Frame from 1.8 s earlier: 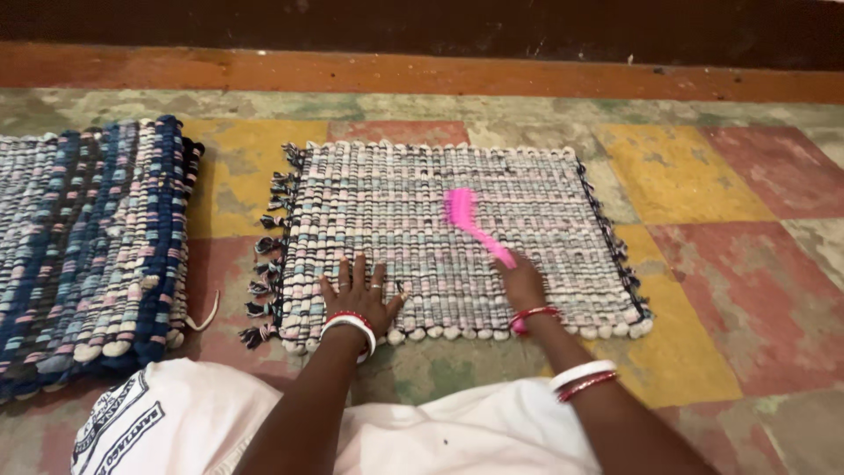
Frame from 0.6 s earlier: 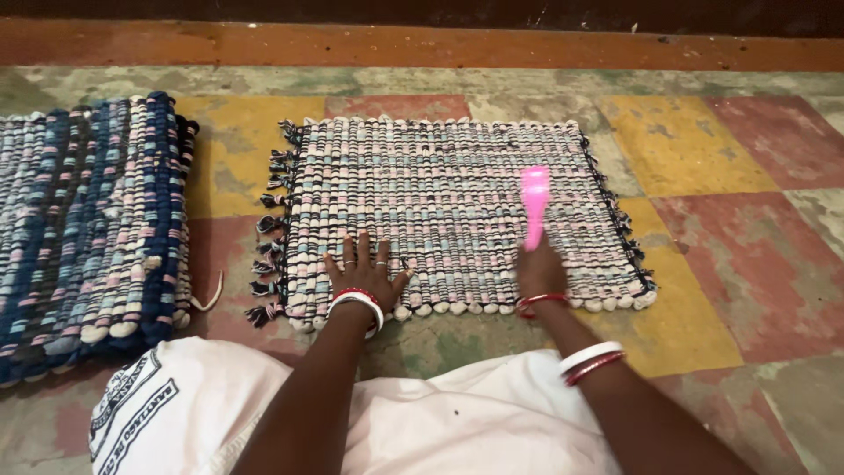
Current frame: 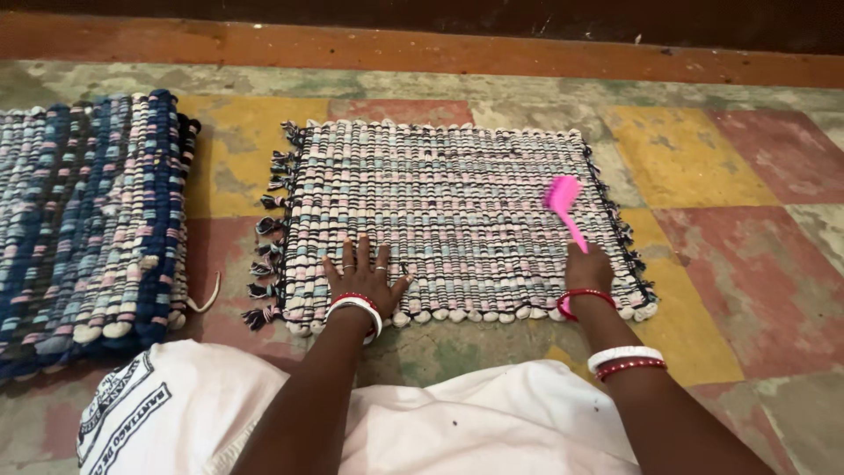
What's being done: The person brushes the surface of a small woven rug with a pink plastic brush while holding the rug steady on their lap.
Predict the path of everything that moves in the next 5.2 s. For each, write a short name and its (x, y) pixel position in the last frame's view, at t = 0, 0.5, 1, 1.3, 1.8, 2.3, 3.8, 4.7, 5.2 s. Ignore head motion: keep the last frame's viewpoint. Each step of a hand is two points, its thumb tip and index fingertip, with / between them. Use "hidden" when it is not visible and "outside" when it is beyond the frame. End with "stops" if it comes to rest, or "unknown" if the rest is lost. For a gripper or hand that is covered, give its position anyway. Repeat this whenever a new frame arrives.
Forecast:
pink plastic brush: (570, 222) (418, 226) (554, 224) (413, 230) (569, 224) (470, 216) (447, 221) (523, 216) (404, 231)
right hand: (567, 245)/(573, 254) (430, 264)/(437, 254) (541, 249)/(556, 249) (419, 267)/(429, 255) (561, 249)/(571, 254) (485, 244)/(491, 245) (470, 249)/(477, 237) (537, 243)/(543, 240) (419, 272)/(423, 250)

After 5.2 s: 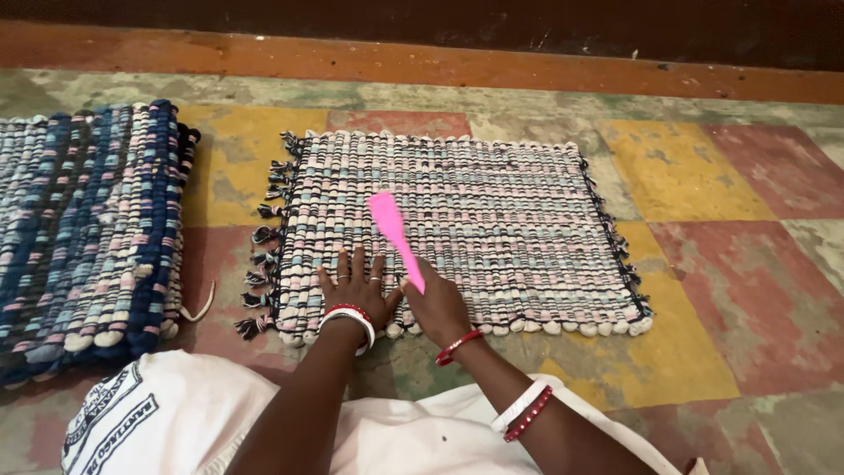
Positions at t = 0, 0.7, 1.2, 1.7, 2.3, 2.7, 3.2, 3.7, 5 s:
pink plastic brush: (398, 243) (442, 239) (573, 235) (431, 236) (443, 239) (537, 232) (411, 240) (566, 240) (459, 230)
right hand: (413, 283)/(418, 262) (439, 280)/(450, 264) (566, 264)/(572, 269) (446, 279)/(453, 269) (442, 283)/(454, 271) (543, 259)/(552, 266) (418, 283)/(432, 270) (554, 271)/(565, 276) (474, 258)/(480, 257)

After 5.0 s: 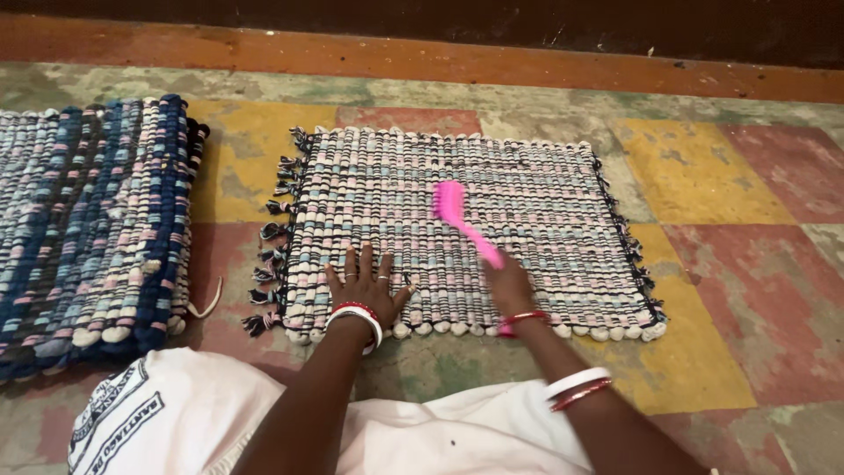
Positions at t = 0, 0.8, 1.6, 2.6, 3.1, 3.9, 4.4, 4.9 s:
pink plastic brush: (466, 228) (457, 227) (435, 225) (555, 225) (411, 235) (412, 235) (540, 233) (493, 223)
right hand: (481, 257)/(487, 256) (474, 262)/(480, 255) (449, 261)/(455, 250) (561, 253)/(566, 250) (427, 272)/(435, 248) (422, 279)/(431, 255) (521, 265)/(537, 251) (505, 257)/(512, 251)

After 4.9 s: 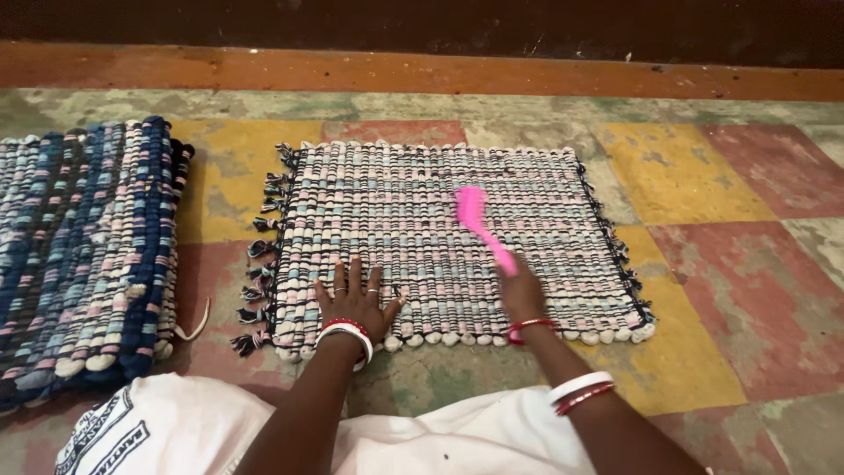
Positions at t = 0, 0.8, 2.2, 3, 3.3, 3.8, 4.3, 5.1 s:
pink plastic brush: (484, 234) (467, 239) (406, 250) (398, 254) (527, 237) (398, 253) (546, 240) (539, 238)
right hand: (497, 266)/(504, 260) (482, 275)/(494, 265) (417, 295)/(428, 278) (407, 301)/(418, 281) (537, 270)/(546, 271) (413, 300)/(425, 284) (533, 275)/(540, 278) (523, 267)/(538, 267)

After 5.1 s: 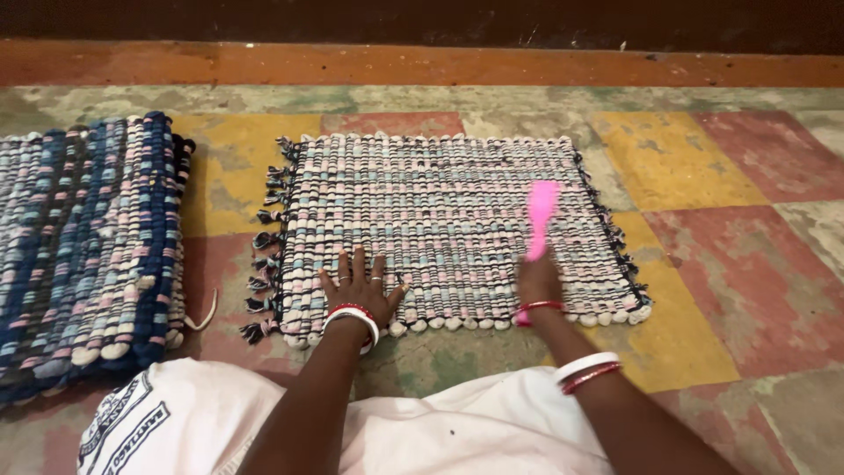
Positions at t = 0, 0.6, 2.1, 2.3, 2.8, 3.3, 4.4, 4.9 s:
pink plastic brush: (539, 230) (563, 227) (524, 226) (574, 231) (456, 227) (444, 239) (477, 228) (417, 242)
right hand: (524, 258)/(539, 258) (557, 254)/(566, 259) (530, 254)/(540, 248) (561, 258)/(574, 255) (476, 256)/(481, 246) (441, 282)/(451, 272) (494, 259)/(503, 258) (429, 283)/(444, 266)

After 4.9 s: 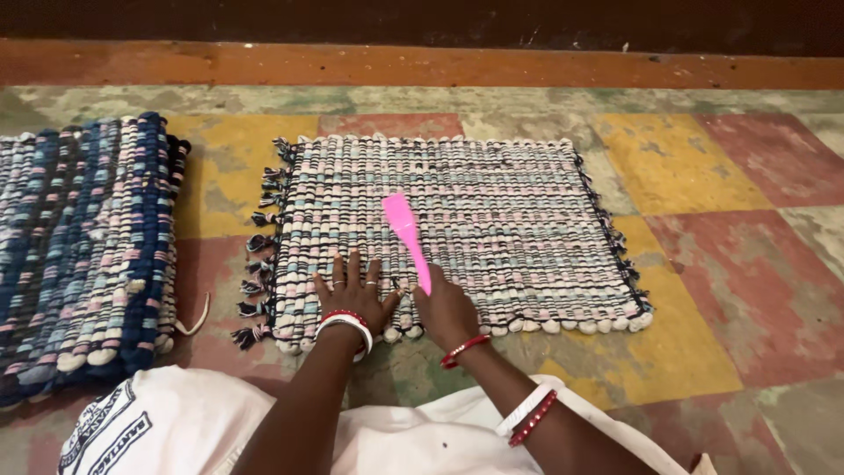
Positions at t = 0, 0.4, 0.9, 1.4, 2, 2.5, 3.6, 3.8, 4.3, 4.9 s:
pink plastic brush: (411, 244) (545, 227) (395, 249) (541, 236) (547, 230) (401, 246) (564, 231) (529, 237) (514, 223) (390, 257)
left hand: (399, 291)/(374, 258) (399, 290)/(374, 258) (398, 290)/(374, 258) (398, 290)/(372, 258) (401, 290)/(374, 258) (401, 290)/(376, 257) (402, 290)/(377, 259) (401, 291)/(376, 259) (409, 299)/(383, 261) (388, 337)/(381, 299)
right hand: (423, 286)/(439, 269) (542, 253)/(548, 259) (413, 292)/(423, 272) (531, 264)/(544, 267) (554, 258)/(560, 261) (416, 291)/(426, 269) (554, 259)/(563, 259) (512, 267)/(527, 262) (522, 255)/(530, 249) (406, 294)/(415, 281)

